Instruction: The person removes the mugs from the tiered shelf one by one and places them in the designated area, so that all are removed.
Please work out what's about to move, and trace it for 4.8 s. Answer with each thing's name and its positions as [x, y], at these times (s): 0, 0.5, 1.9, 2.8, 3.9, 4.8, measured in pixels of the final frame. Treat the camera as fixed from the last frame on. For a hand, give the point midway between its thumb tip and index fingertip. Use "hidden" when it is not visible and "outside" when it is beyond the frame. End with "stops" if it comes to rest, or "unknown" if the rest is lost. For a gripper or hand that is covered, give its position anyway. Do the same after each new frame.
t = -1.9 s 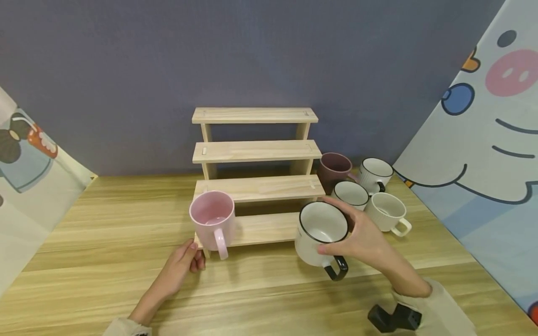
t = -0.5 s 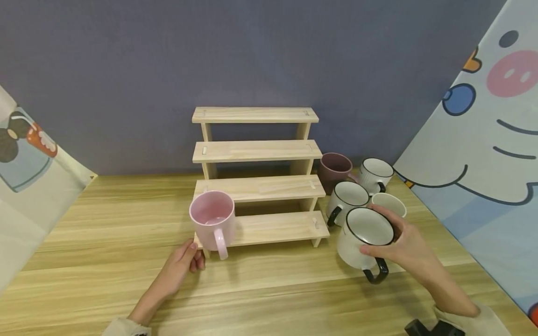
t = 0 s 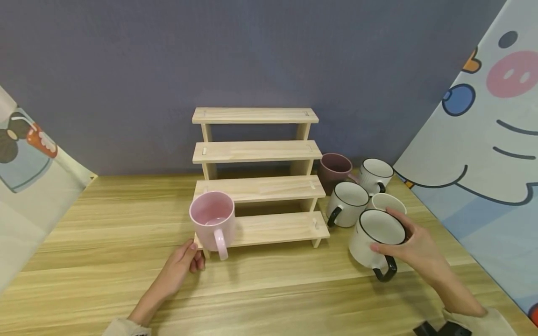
large white mug with black rim and handle: [377, 240] [389, 241] [414, 240] [421, 243] stops
right hand: [385, 227] [397, 228] [425, 226] [433, 230] [425, 217] [366, 204]

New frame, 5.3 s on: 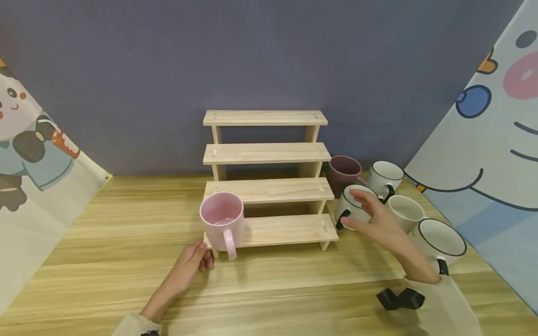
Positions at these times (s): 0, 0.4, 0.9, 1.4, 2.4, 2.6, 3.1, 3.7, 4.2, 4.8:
right hand: [351, 205] [336, 202] [322, 201] [303, 199] [265, 198] [258, 200] [243, 203] [229, 209] [224, 209] [223, 210]

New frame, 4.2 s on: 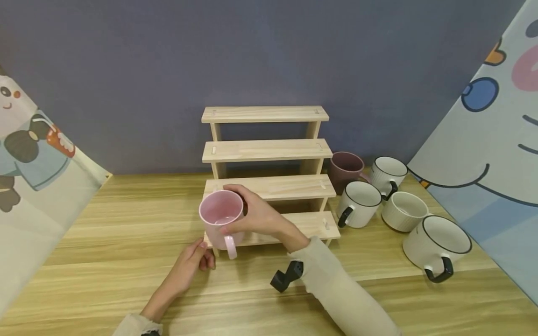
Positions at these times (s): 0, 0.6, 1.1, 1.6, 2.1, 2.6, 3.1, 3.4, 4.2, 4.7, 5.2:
pink mug: [222, 219] [223, 220] [231, 223] [248, 227] [276, 232] [301, 231] [320, 232] [336, 234] [369, 241] [381, 245] [386, 244]
right hand: [223, 209] [223, 210] [229, 213] [247, 218] [274, 221] [301, 221] [322, 222] [336, 222] [373, 230] [389, 231] [392, 232]

